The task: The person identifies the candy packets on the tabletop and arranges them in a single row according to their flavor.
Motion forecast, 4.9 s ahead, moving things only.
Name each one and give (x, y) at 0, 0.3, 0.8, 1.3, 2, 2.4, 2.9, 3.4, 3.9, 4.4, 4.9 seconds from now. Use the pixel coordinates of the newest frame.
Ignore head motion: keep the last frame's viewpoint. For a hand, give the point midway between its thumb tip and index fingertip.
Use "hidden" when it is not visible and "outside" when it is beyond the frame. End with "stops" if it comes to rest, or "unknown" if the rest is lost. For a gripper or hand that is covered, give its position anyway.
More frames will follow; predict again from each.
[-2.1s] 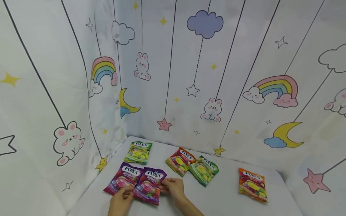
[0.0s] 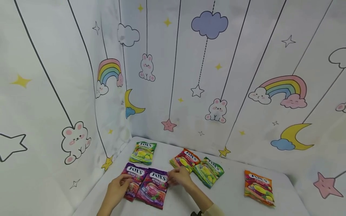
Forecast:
left hand: (131, 179) (130, 172) (129, 163) (128, 157) (131, 152) (131, 153) (133, 154) (134, 154) (133, 154) (133, 152) (135, 150)
right hand: (169, 174) (167, 170) (167, 161) (164, 159) (158, 158) (156, 157) (156, 156) (153, 157) (151, 157) (151, 156) (153, 153)

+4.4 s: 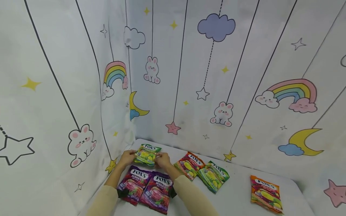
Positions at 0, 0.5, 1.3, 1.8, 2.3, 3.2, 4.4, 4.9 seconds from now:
green Fox's candy packet: (147, 155) (149, 152) (152, 150) (155, 150) (159, 151) (165, 153) (174, 160) (176, 164)
left hand: (137, 154) (139, 152) (142, 150) (145, 151) (148, 151) (154, 153) (163, 161) (165, 164)
right hand: (155, 159) (157, 156) (160, 154) (163, 154) (167, 154) (173, 157) (182, 165) (185, 169)

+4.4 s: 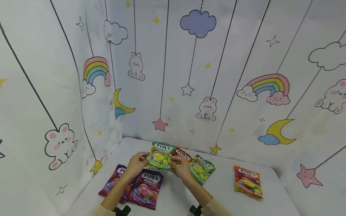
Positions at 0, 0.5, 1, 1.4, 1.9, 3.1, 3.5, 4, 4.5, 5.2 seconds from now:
green Fox's candy packet: (161, 156) (164, 160) (167, 165) (169, 168) (171, 173) (173, 187) (173, 190) (173, 193) stops
left hand: (150, 158) (153, 161) (157, 166) (159, 169) (161, 175) (164, 188) (164, 192) (163, 195) (160, 200) (164, 193)
right hand: (170, 160) (173, 164) (176, 170) (179, 173) (181, 179) (183, 189) (183, 193) (183, 197) (184, 203) (193, 195)

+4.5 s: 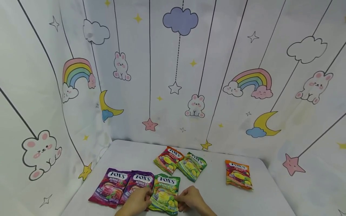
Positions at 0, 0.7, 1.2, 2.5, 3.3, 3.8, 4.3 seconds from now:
left hand: (153, 201) (156, 193) (167, 177) (180, 165) (184, 168) stops
right hand: (177, 201) (186, 192) (197, 182) (204, 174) (203, 172) stops

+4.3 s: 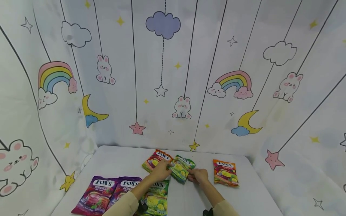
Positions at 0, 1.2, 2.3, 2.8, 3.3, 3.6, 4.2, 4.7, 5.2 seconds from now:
green Fox's candy packet: (182, 168) (181, 168) (181, 170) (181, 172) (182, 175) (183, 177) (183, 183) (183, 187) (184, 191)
left hand: (173, 169) (173, 170) (173, 175) (172, 178) (173, 182) (174, 186) (175, 195) (175, 198) (175, 204)
right hand: (190, 172) (192, 168) (192, 170) (193, 171) (193, 173) (194, 175) (195, 180) (195, 184) (195, 188)

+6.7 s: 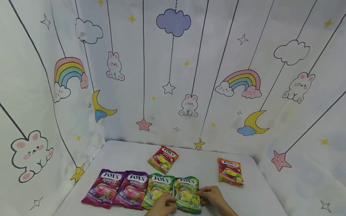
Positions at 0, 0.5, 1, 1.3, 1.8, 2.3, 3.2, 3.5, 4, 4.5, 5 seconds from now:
left hand: (178, 205) (177, 206) (174, 200) (168, 188) (161, 176) (158, 168) (157, 163) (156, 163) stops
right hand: (199, 194) (199, 194) (198, 180) (196, 168) (186, 162) (182, 157) (182, 159) (182, 160) (182, 159) (176, 160) (174, 161)

